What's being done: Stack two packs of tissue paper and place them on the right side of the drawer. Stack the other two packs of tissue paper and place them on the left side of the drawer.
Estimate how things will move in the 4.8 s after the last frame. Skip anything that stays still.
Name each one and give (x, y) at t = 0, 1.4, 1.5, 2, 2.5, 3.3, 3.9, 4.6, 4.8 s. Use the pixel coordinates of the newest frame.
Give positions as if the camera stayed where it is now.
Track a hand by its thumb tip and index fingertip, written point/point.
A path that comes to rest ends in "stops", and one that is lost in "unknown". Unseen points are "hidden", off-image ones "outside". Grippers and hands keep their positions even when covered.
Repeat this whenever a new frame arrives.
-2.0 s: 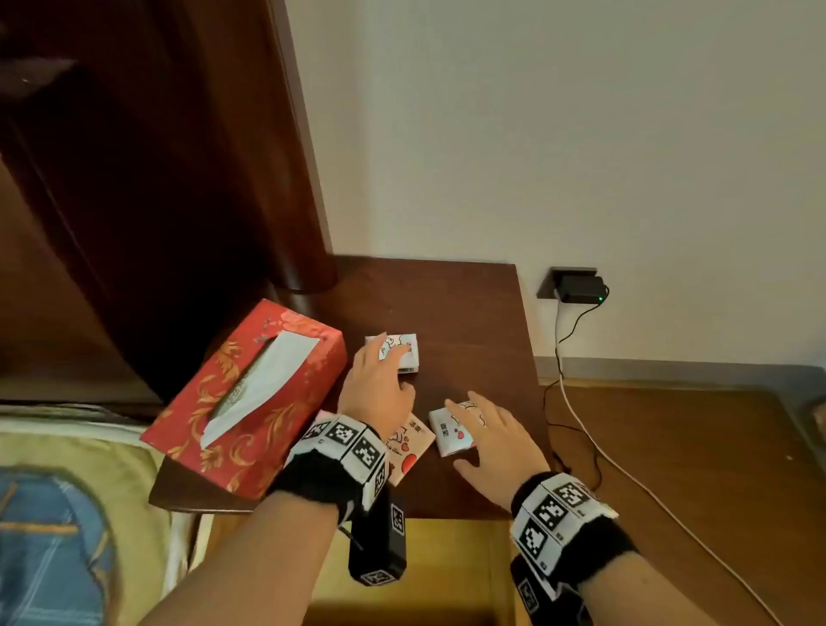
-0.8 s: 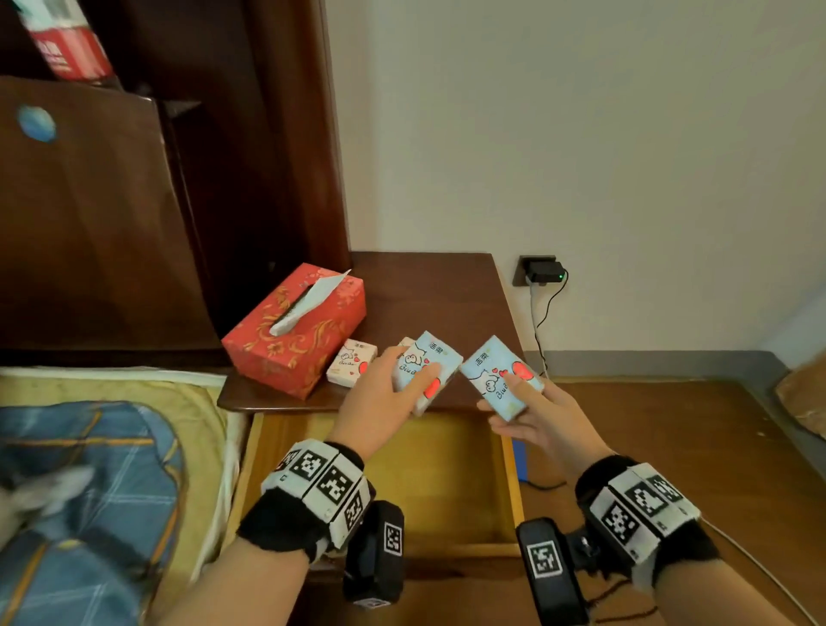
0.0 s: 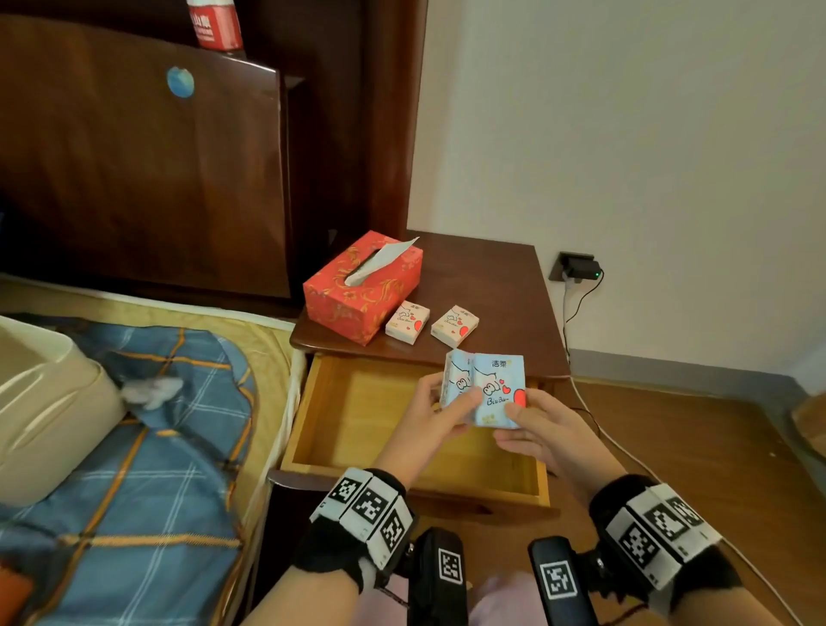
light blue tissue pack: (498, 390) (494, 432) (492, 435) (485, 442) (494, 472) (506, 480) stops
cream tissue pack: (454, 325) (454, 325) (454, 325) (454, 325) (454, 325) (454, 325) (454, 325) (456, 329) (468, 340)
left hand: (479, 391)/(464, 374) (486, 456)/(492, 413) (485, 456)/(491, 416) (478, 463)/(488, 419) (488, 461)/(478, 461) (503, 466)/(491, 470) (485, 356)/(490, 353) (427, 336)/(410, 311) (429, 340)/(398, 306)
right hand: (501, 400)/(493, 389) (535, 426)/(534, 428) (539, 433)/(542, 432) (528, 439)/(527, 438) (527, 440)/(526, 439) (525, 441)/(526, 438) (530, 398)/(523, 388) (447, 341)/(470, 312) (455, 352)/(485, 322)

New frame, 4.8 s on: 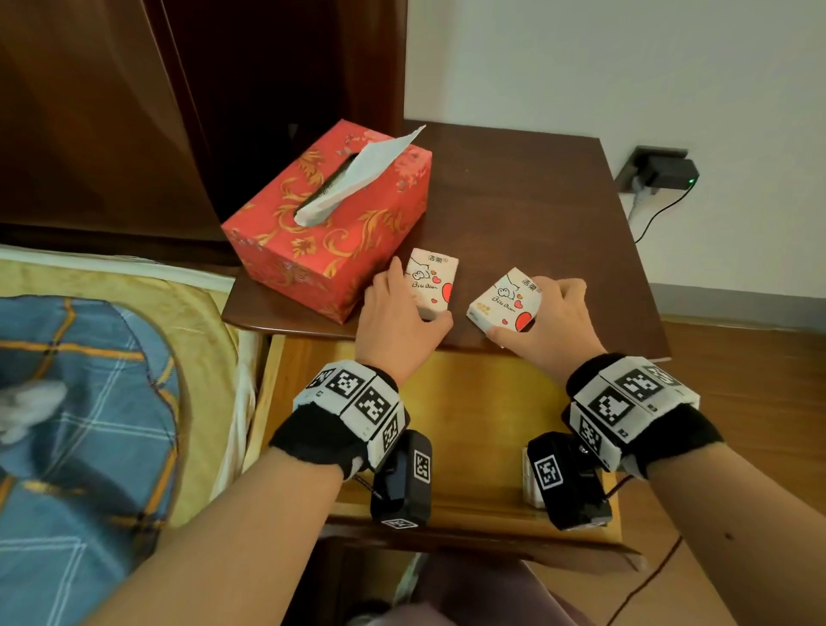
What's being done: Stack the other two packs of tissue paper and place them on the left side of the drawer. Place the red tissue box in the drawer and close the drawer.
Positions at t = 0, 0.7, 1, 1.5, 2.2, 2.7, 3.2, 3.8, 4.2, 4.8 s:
cream tissue pack: (430, 281) (488, 322) (517, 327) hidden hidden hidden hidden hidden hidden hidden
cream tissue pack: (507, 305) (557, 326) (561, 332) (579, 356) (567, 419) (552, 432) (535, 432) (501, 458) (512, 476) (511, 476)
left hand: (446, 310)/(393, 252) (504, 364)/(487, 309) (542, 376)/(517, 305) (584, 404)/(568, 335) (592, 448)/(552, 341) (561, 471)/(553, 395) (540, 434)/(532, 401) (504, 457)/(488, 421) (509, 466)/(494, 446) (505, 436)/(504, 445)
right hand: (487, 327)/(533, 273) (567, 328)/(571, 296) (575, 324)/(569, 314) (587, 356)/(572, 331) (572, 408)/(570, 385) (550, 421)/(550, 405) (547, 421)/(539, 410) (590, 434)/(581, 421) (588, 432)/(582, 418) (599, 435)/(597, 421)

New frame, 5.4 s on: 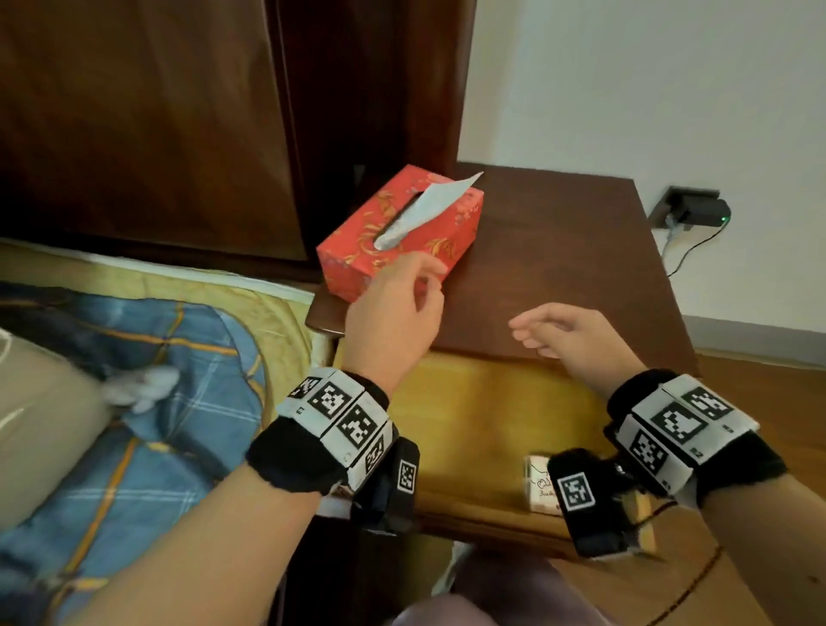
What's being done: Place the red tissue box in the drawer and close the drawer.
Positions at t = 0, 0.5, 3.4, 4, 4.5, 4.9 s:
red tissue box: (403, 235) (405, 238) (404, 444) stops
wooden drawer: (484, 445) (484, 445) (484, 445) (484, 445) (478, 438) (486, 428)
left hand: (437, 278)/(448, 265) (427, 279)/(386, 244) (355, 507)/(340, 427) (384, 520)/(386, 435) (407, 523)/(411, 476) (429, 501)/(431, 452)
right hand: (530, 325)/(508, 330) (478, 251)/(475, 245) (441, 448)/(455, 449) (544, 485)/(545, 477) (562, 553)/(553, 509) (577, 525)/(570, 489)

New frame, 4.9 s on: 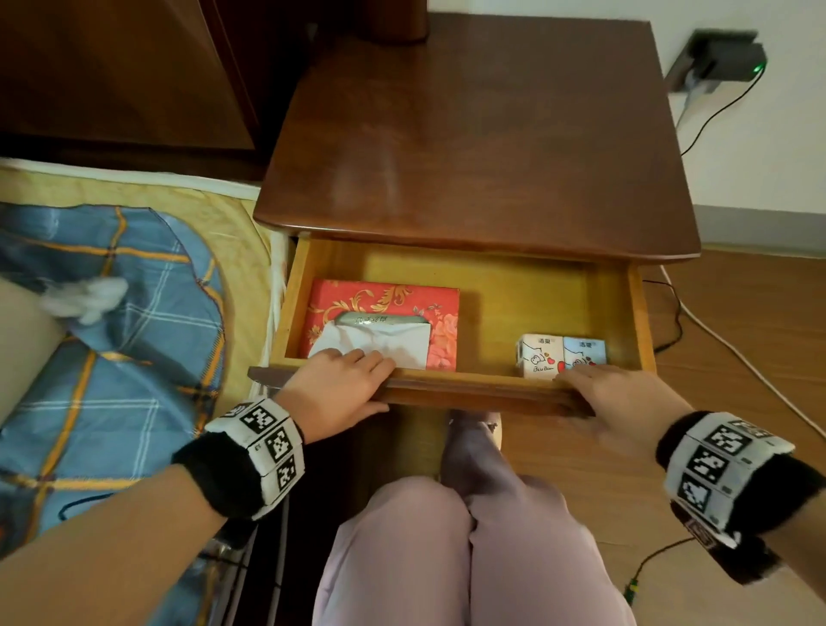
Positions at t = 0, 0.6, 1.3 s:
wooden drawer: (462, 323) (467, 282) (467, 272)
left hand: (400, 395)/(404, 350) (394, 339)/(401, 263) (391, 245)/(389, 173)
right hand: (551, 410)/(548, 378) (557, 346)/(574, 274) (568, 266)/(584, 190)

